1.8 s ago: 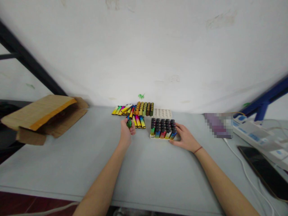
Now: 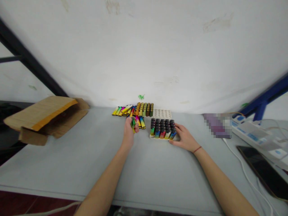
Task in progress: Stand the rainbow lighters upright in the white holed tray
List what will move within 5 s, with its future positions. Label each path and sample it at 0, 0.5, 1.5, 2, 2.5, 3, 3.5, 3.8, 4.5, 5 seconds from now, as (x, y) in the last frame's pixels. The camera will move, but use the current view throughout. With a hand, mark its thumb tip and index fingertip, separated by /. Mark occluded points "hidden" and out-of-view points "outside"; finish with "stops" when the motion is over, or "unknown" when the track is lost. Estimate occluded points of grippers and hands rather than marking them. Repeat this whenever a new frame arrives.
green rainbow lighter: (134, 124) (152, 132) stops
blue rainbow lighter: (128, 123) (128, 123) (128, 123) (127, 123) (125, 123) (121, 117) (140, 126) (138, 128) (136, 126) (136, 126)
left hand: (131, 116)/(134, 121) (153, 134)/(155, 131) (151, 134)/(153, 131) (127, 120)/(127, 119) (127, 124)/(125, 122) (125, 120)/(124, 120) (140, 119)/(143, 126) (136, 119)/(139, 129) (133, 119)/(138, 128) (133, 119)/(138, 127)

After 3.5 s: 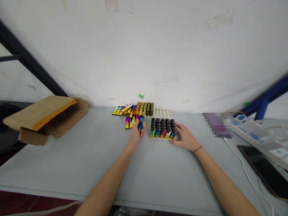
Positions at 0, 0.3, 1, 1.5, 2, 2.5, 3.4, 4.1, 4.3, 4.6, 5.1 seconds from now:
blue rainbow lighter: (140, 126) (138, 127) (136, 126) (136, 126) (146, 123) (122, 123) (123, 126) stops
white tray full of rainbow lighters: (163, 130) (163, 130) (163, 130) (163, 130) (163, 130) (163, 130) hidden (169, 113) (164, 112) stops
white holed tray: (163, 113) (163, 113) (163, 113) (163, 113) (163, 113) (163, 113) (162, 114) (163, 136) stops
left hand: (140, 119)/(143, 126) (136, 119)/(139, 129) (133, 118)/(138, 127) (133, 119)/(138, 127) (147, 123)/(148, 123) (123, 116)/(119, 115) (166, 123)/(167, 118) (166, 146)/(169, 143) (166, 145)/(169, 143) (159, 137)/(161, 136) (125, 123)/(122, 124)

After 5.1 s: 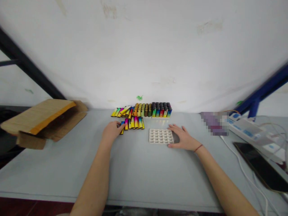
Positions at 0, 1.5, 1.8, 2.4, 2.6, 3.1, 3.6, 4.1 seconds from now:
blue rainbow lighter: (122, 127) (142, 125) (142, 126) (140, 127) (142, 125) (164, 130) (165, 128) (165, 127)
left hand: (124, 124)/(121, 126) (139, 120)/(142, 126) (139, 119)/(143, 127) (137, 120)/(141, 127) (140, 119)/(144, 122) (164, 131)/(167, 128) (165, 130)/(167, 127) (164, 128)/(165, 126)
right hand: (168, 147)/(167, 129) (167, 145)/(167, 130) (167, 145)/(166, 129) (167, 145)/(167, 128) (167, 146)/(166, 129) (163, 148)/(164, 131) stops

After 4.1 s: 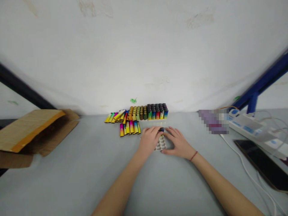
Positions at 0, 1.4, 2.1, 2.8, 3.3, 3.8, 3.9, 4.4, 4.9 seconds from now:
blue rainbow lighter: (135, 127) (132, 121) (135, 128) (134, 130) (134, 130) (140, 128) (142, 127) (156, 133) (159, 133)
left hand: (161, 132)/(162, 129) (131, 121)/(133, 120) (133, 119)/(139, 125) (132, 123)/(136, 132) (133, 123)/(136, 132) (139, 120)/(143, 124) (146, 124)/(145, 123) (159, 135)/(160, 131) (162, 135)/(159, 131)

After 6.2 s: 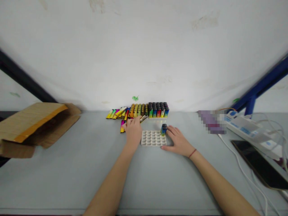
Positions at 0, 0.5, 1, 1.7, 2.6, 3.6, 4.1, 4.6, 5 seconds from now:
white and yellow lighter: (143, 119) (144, 121) (141, 127) (133, 125) (136, 125) (162, 135) (163, 137) (163, 135) (163, 135)
left hand: (139, 121)/(142, 117) (147, 120)/(144, 121) (138, 118)/(144, 127) (132, 120)/(136, 127) (133, 120)/(138, 127) (164, 137)/(166, 133) (162, 136)/(165, 131) (129, 122)/(125, 122) (125, 123)/(122, 125)

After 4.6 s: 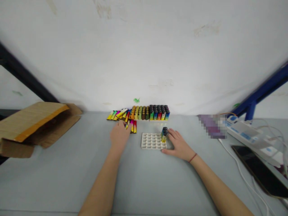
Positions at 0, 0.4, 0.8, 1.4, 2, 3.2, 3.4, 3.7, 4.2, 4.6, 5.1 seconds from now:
pink rainbow lighter: (123, 126) (123, 125) (119, 127) (123, 119) (134, 122) (140, 129) (139, 128) (140, 129) (140, 128) (155, 135) (164, 139)
left hand: (130, 123)/(126, 124) (126, 124)/(123, 126) (119, 128)/(119, 128) (129, 117)/(126, 118) (141, 119)/(135, 121) (138, 123)/(139, 130) (136, 121)/(139, 129) (137, 120)/(138, 129) (138, 120)/(142, 128) (157, 131)/(159, 130) (162, 138)/(163, 134)

